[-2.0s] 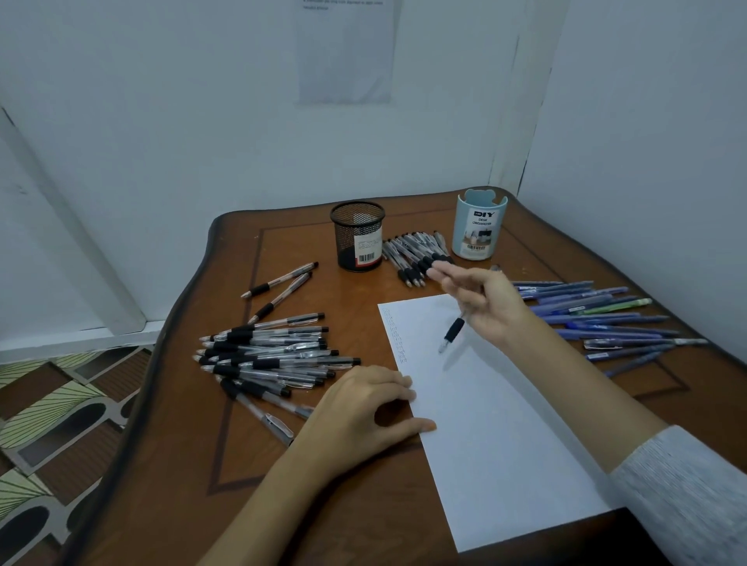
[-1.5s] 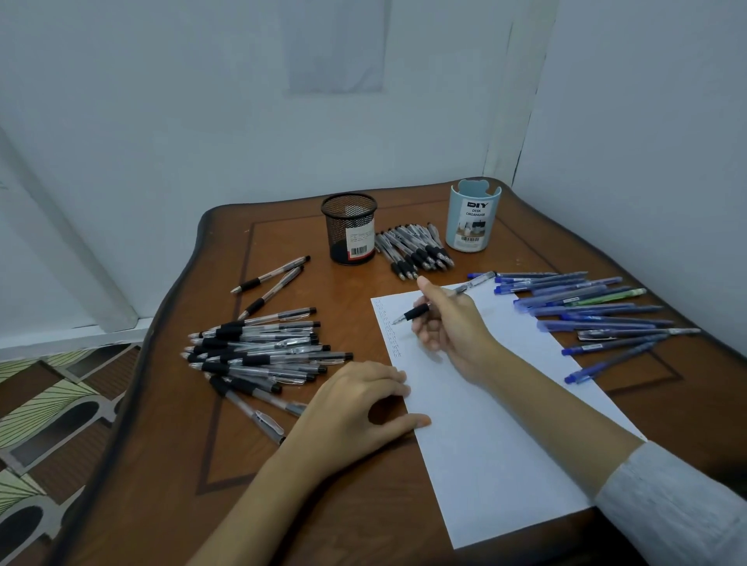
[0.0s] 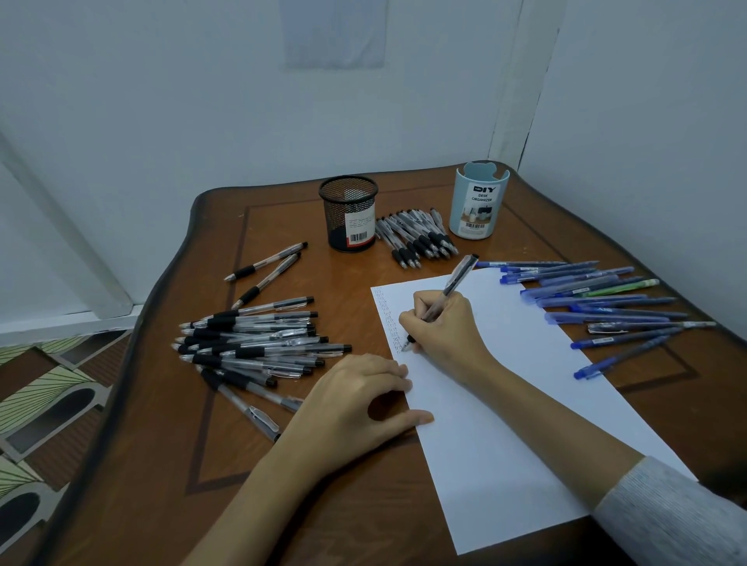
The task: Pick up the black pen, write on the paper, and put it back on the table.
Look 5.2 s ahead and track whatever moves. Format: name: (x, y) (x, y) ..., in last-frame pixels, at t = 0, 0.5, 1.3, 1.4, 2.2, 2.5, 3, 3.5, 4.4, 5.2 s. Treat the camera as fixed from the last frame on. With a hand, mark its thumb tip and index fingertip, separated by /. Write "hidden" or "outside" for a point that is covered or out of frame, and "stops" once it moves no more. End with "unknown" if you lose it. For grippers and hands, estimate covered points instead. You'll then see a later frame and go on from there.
clear pen with black grip: (440, 302) (441, 302) (444, 302) (436, 307) (417, 242) (405, 234) hidden hidden hidden hidden
clear pen with black grip: (249, 312) (249, 312) (249, 312) (249, 312) (249, 312) (249, 312) (249, 312) (287, 293) (471, 290) (446, 301)
right hand: (408, 315)/(422, 325) (408, 315)/(421, 325) (436, 264)/(420, 282) (429, 270)/(407, 286) (409, 239)/(414, 233) (400, 229)/(407, 230) (337, 283)/(333, 277) (326, 281)/(325, 281) (453, 222)/(430, 235) (393, 298)/(420, 324)

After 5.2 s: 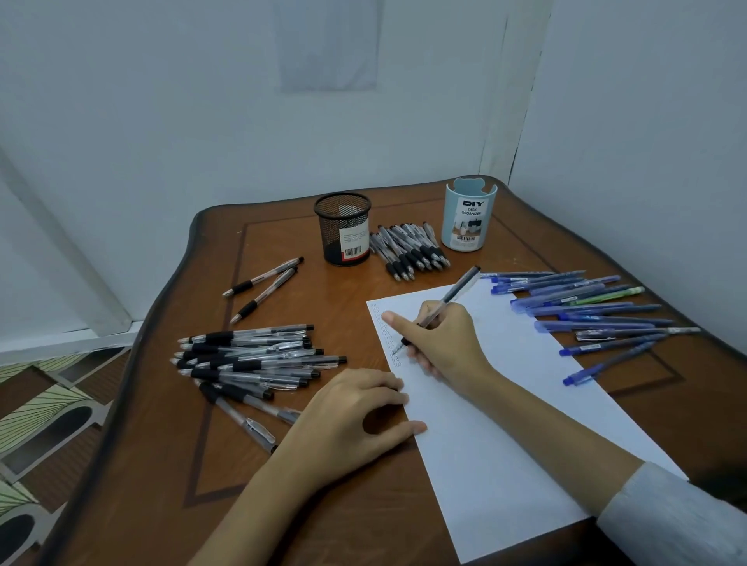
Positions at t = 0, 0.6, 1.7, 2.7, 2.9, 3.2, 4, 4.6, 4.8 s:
clear pen with black grip: (437, 312) (430, 319) (436, 316) (436, 323) (433, 321) (430, 322) (409, 237) hidden hidden
right hand: (386, 310)/(413, 335) (400, 330)/(420, 340) (408, 331)/(421, 341) (422, 288)/(400, 293) (410, 292)/(407, 284) (425, 289)/(403, 292) (406, 245)/(416, 230) (348, 297)/(343, 291) (312, 319)/(306, 310)

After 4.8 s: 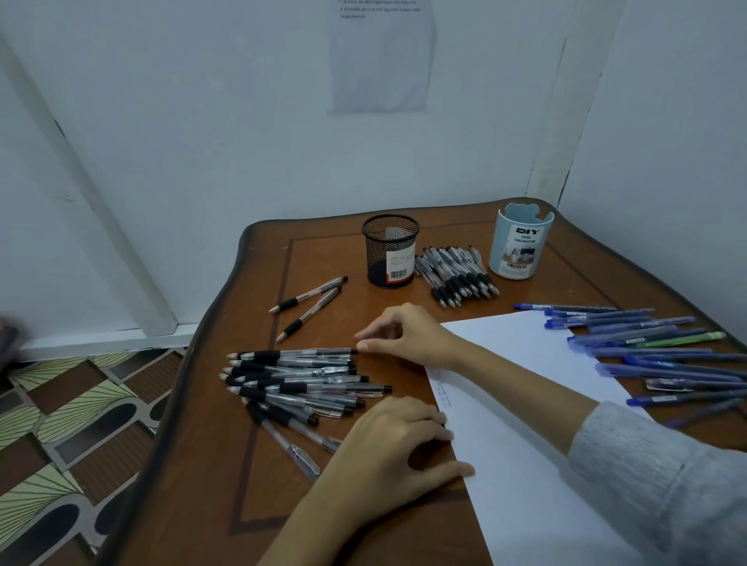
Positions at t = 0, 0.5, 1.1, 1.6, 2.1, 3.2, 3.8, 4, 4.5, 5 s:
clear pen with black grip: (302, 352) (336, 341) (522, 332) (498, 339) (496, 351) (488, 358) (490, 360) (491, 358) (513, 349) (494, 359)
right hand: (357, 343)/(351, 334) (385, 323)/(379, 314) (514, 269)/(509, 266) (506, 290)/(454, 337) (439, 342)/(457, 367) (456, 367)/(472, 381) (458, 368)/(472, 384) (458, 368)/(474, 380) (468, 343)/(484, 362) (468, 326)/(462, 321)

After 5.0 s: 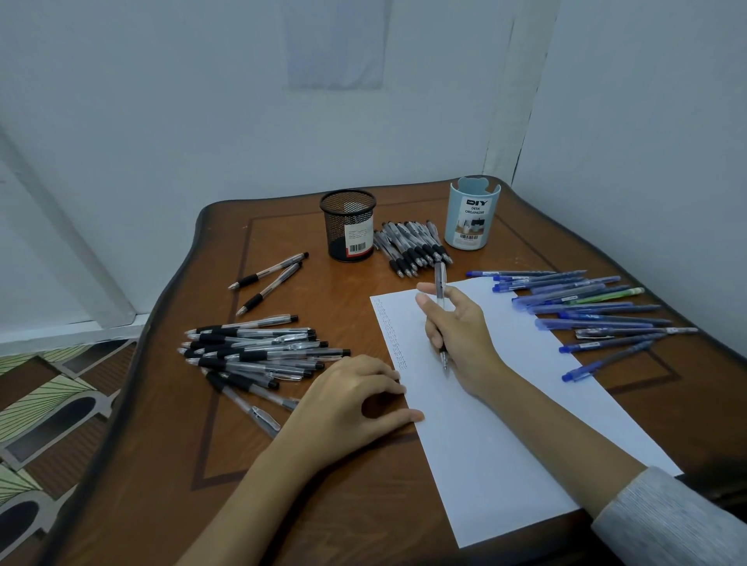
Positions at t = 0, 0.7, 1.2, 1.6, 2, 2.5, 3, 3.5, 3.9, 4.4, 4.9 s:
clear pen with black grip: (442, 317) (427, 274) (421, 238) hidden hidden hidden hidden hidden hidden hidden hidden
clear pen with black grip: hidden hidden hidden hidden hidden (322, 338) (473, 323) (475, 335) (454, 313) (448, 318) (442, 322)
left hand: (427, 414)/(413, 393) (425, 412)/(412, 394) (421, 410)/(411, 394) (421, 410)/(411, 391) (382, 377)/(372, 379) (302, 398)/(299, 381) (409, 411)/(407, 383) (424, 424)/(421, 382) stops
right hand: (419, 289)/(414, 286) (426, 286)/(413, 278) (413, 234)/(420, 230) (422, 243)/(417, 241) (375, 318)/(368, 316) (352, 328)/(348, 326) (472, 256)/(452, 268) (441, 288)/(418, 287) (419, 286)/(408, 316) (408, 324)/(426, 343) (405, 336)/(421, 348)

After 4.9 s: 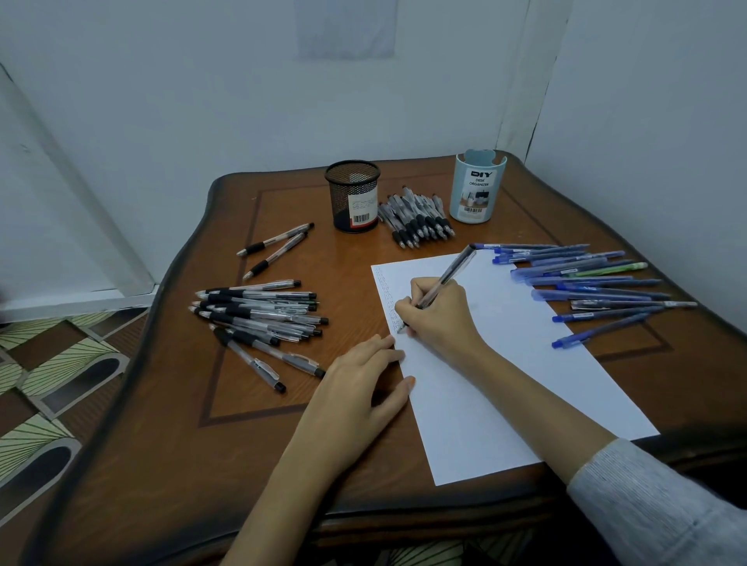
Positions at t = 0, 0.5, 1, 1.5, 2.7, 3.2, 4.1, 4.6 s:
clear pen with black grip: (437, 288) (438, 290) (443, 288) (454, 282) (435, 237) (434, 212) hidden hidden
clear pen with black grip: (279, 355) (279, 355) (279, 355) (279, 355) (279, 355) (279, 355) (286, 356) (343, 305)
left hand: (416, 379)/(415, 343) (416, 379)/(415, 342) (416, 380)/(414, 344) (416, 380)/(413, 344) (413, 378)/(412, 347) (413, 378)/(412, 347) (261, 355)/(263, 335) (269, 376)/(274, 359)
right hand: (401, 301)/(415, 312) (404, 303)/(415, 314) (408, 302)/(421, 312) (411, 289)/(425, 302) (432, 241)/(430, 233) (431, 205)/(436, 206) (302, 362)/(308, 350) (366, 270)/(359, 271)

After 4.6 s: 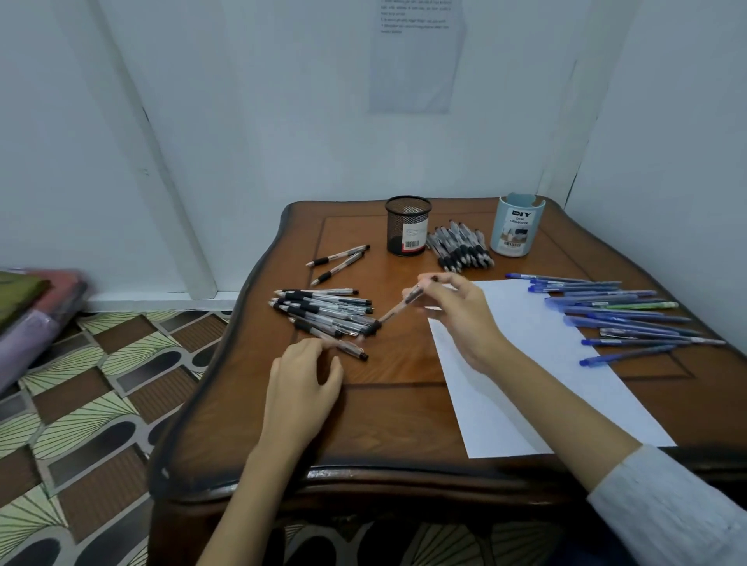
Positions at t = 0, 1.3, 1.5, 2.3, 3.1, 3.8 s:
clear pen with black grip: (397, 309) (480, 295) (478, 298) (474, 305) stops
left hand: (336, 357)/(340, 345) (448, 370)/(447, 349) (448, 369)/(449, 348) (458, 374)/(450, 345) stops
right hand: (421, 280)/(415, 280) (444, 280)/(455, 311) (449, 282)/(455, 313) (447, 315)/(460, 324) stops

